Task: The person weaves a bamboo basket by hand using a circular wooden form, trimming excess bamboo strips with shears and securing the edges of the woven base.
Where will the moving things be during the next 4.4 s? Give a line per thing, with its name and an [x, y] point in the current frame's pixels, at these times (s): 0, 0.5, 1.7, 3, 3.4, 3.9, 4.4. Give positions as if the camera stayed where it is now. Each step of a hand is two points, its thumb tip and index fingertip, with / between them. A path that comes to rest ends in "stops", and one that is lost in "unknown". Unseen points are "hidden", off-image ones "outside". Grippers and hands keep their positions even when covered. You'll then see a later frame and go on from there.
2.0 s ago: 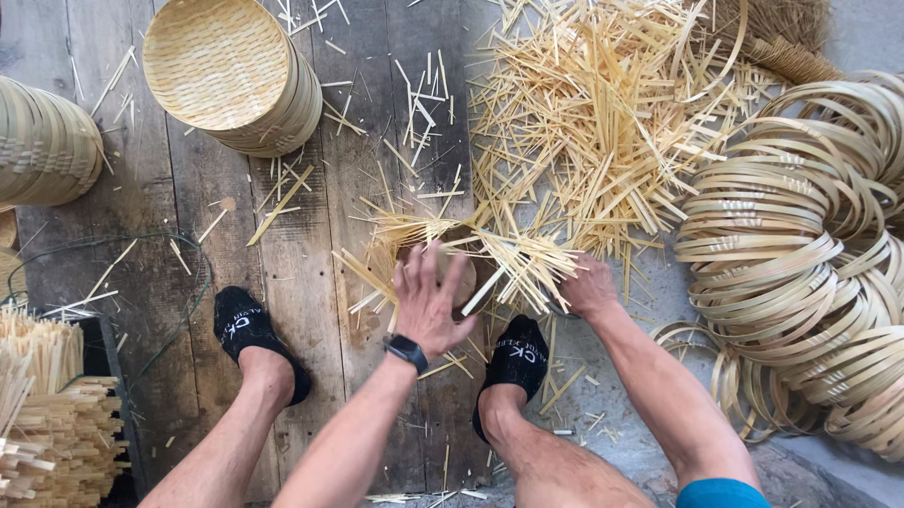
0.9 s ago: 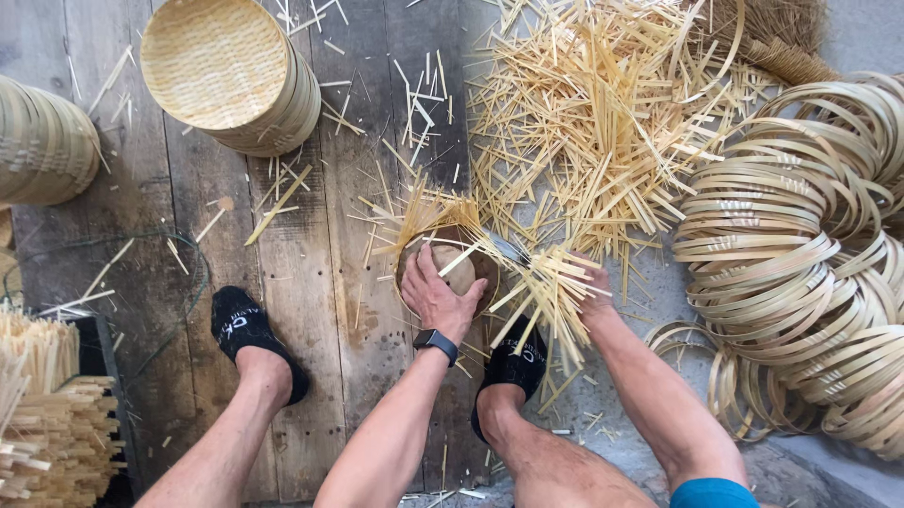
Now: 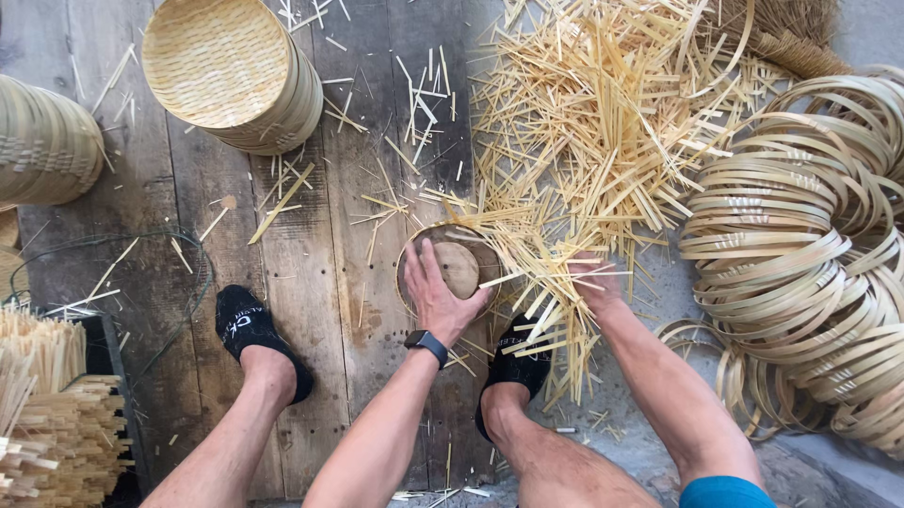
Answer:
round wooden form: [451, 271] [451, 276] [446, 278] [443, 282] [452, 290] stops
shallow round woven bamboo basket: [451, 271] [451, 277] [446, 278] [445, 282] [453, 289] [451, 290] [446, 292]
bunch of bamboo strip trimmings: [545, 279] [543, 281] [579, 212] hidden hidden hidden hidden
left hand: [482, 293]/[431, 237] [471, 305]/[449, 239] [476, 305]/[455, 244] [441, 236]/[423, 221] [469, 236]/[460, 232] [404, 251]/[399, 247] [403, 277]/[396, 272]
right hand: [564, 268]/[561, 262] [573, 272]/[574, 274] [596, 222]/[604, 220] [582, 300]/[609, 281] [495, 273]/[499, 273] [492, 297]/[493, 297] [490, 296]/[489, 299]

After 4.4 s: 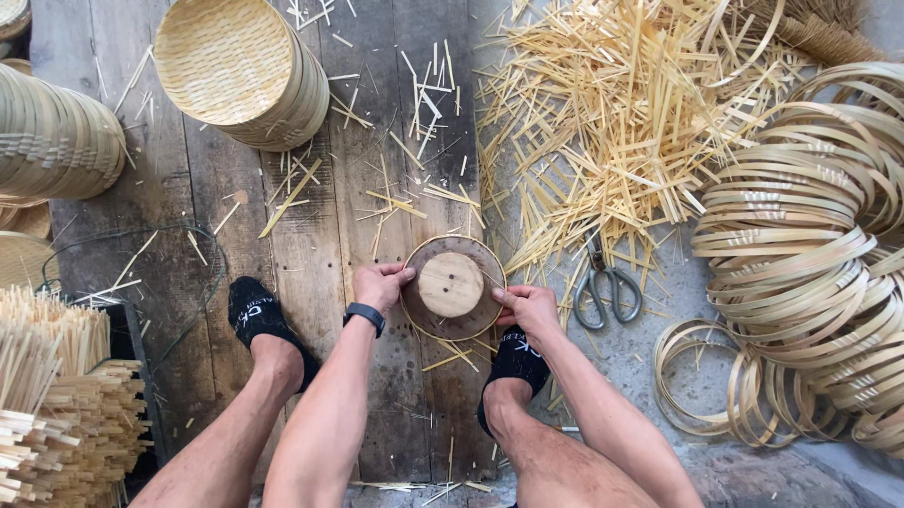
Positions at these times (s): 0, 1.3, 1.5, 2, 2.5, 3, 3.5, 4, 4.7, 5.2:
round wooden form: [452, 286] [469, 274] [472, 278] [529, 320] [450, 280] [448, 280] [449, 279] [403, 267] stops
shallow round woven bamboo basket: [452, 286] [459, 262] [459, 258] [406, 262] [379, 168] [217, 45] stops
square woven bamboo mat: hidden hidden hidden hidden outside outside outside outside outside [13, 393]
left hand: [411, 272]/[405, 267] [446, 290]/[434, 259] [428, 282]/[430, 254] [426, 261]/[394, 234] [361, 238]/[378, 221] [226, 117]/[241, 100] [221, 130]/[210, 88] [9, 453]/outside outside [58, 436]/[55, 410]
right hand: [496, 291]/[496, 295] [457, 304]/[492, 255] [470, 304]/[497, 253] [572, 315]/[544, 304] [479, 308]/[475, 300] [502, 299]/[483, 294] [505, 291]/[480, 292] [460, 322]/[455, 324] [489, 303]/[479, 304] [488, 303]/[479, 303]

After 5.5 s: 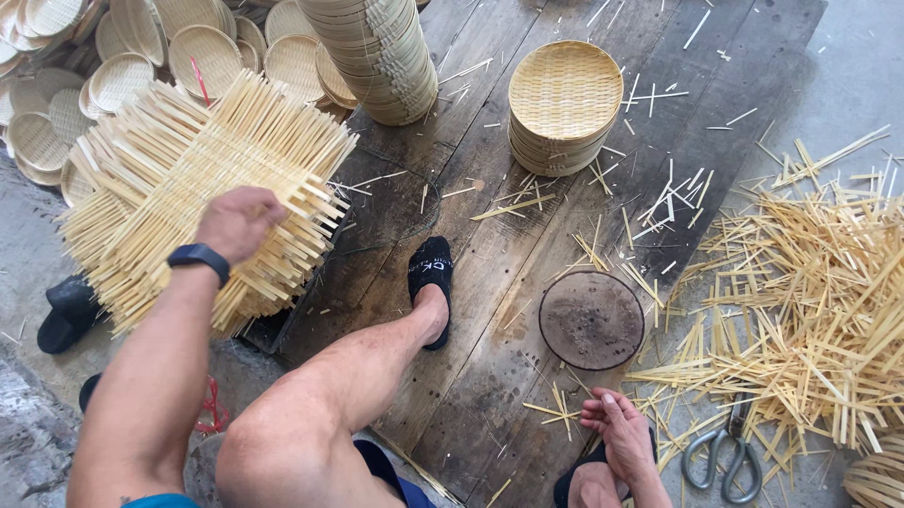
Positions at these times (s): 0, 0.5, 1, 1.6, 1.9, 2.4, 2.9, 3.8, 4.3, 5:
square woven bamboo mat: [212, 183] [308, 41] [572, 331] [576, 327] [578, 324] [587, 313] [584, 306] [602, 313] [619, 328] [619, 328]
thin bamboo hoop: outside outside outside outside outside outside outside outside [670, 408] [641, 462]
left hand: [282, 216]/[279, 217] [368, 143]/[365, 139] [546, 406]/[571, 378] [557, 346]/[548, 304] [556, 345]/[547, 302] [563, 370]/[598, 348] [561, 376]/[593, 342] [564, 379]/[595, 341] [704, 342]/[711, 347] [673, 321]/[644, 388]
right hand: [609, 397]/[596, 392] [628, 392]/[605, 382] [644, 401]/[638, 394] [611, 381]/[646, 366] [608, 379]/[643, 360] [625, 382]/[660, 365] outside outside [712, 499]/[748, 463] [661, 395]/[657, 381]

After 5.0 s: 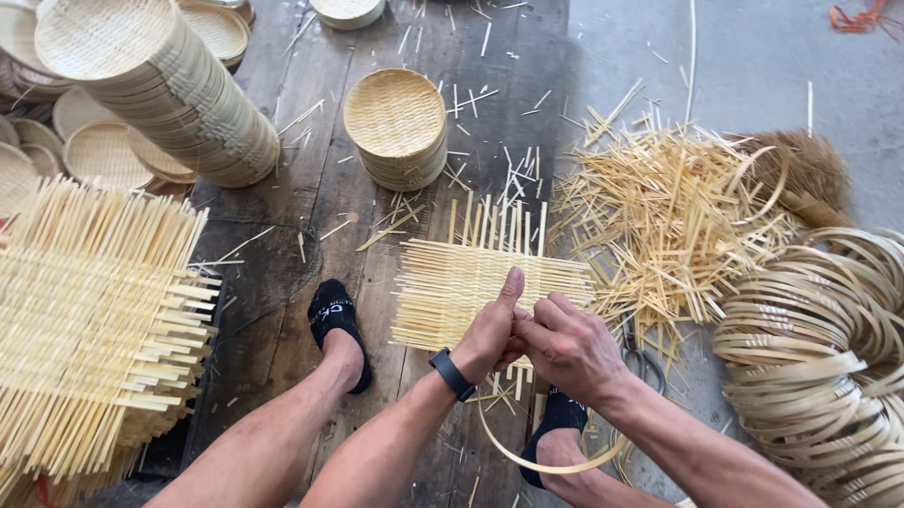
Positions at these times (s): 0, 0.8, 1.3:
thin bamboo hoop: [554, 399] [504, 286] [504, 323]
left hand: [512, 272]/[515, 338] [440, 242]/[457, 262] [463, 259]/[463, 283]
right hand: [527, 337]/[519, 327] [584, 270]/[558, 280] [571, 265]/[577, 298]

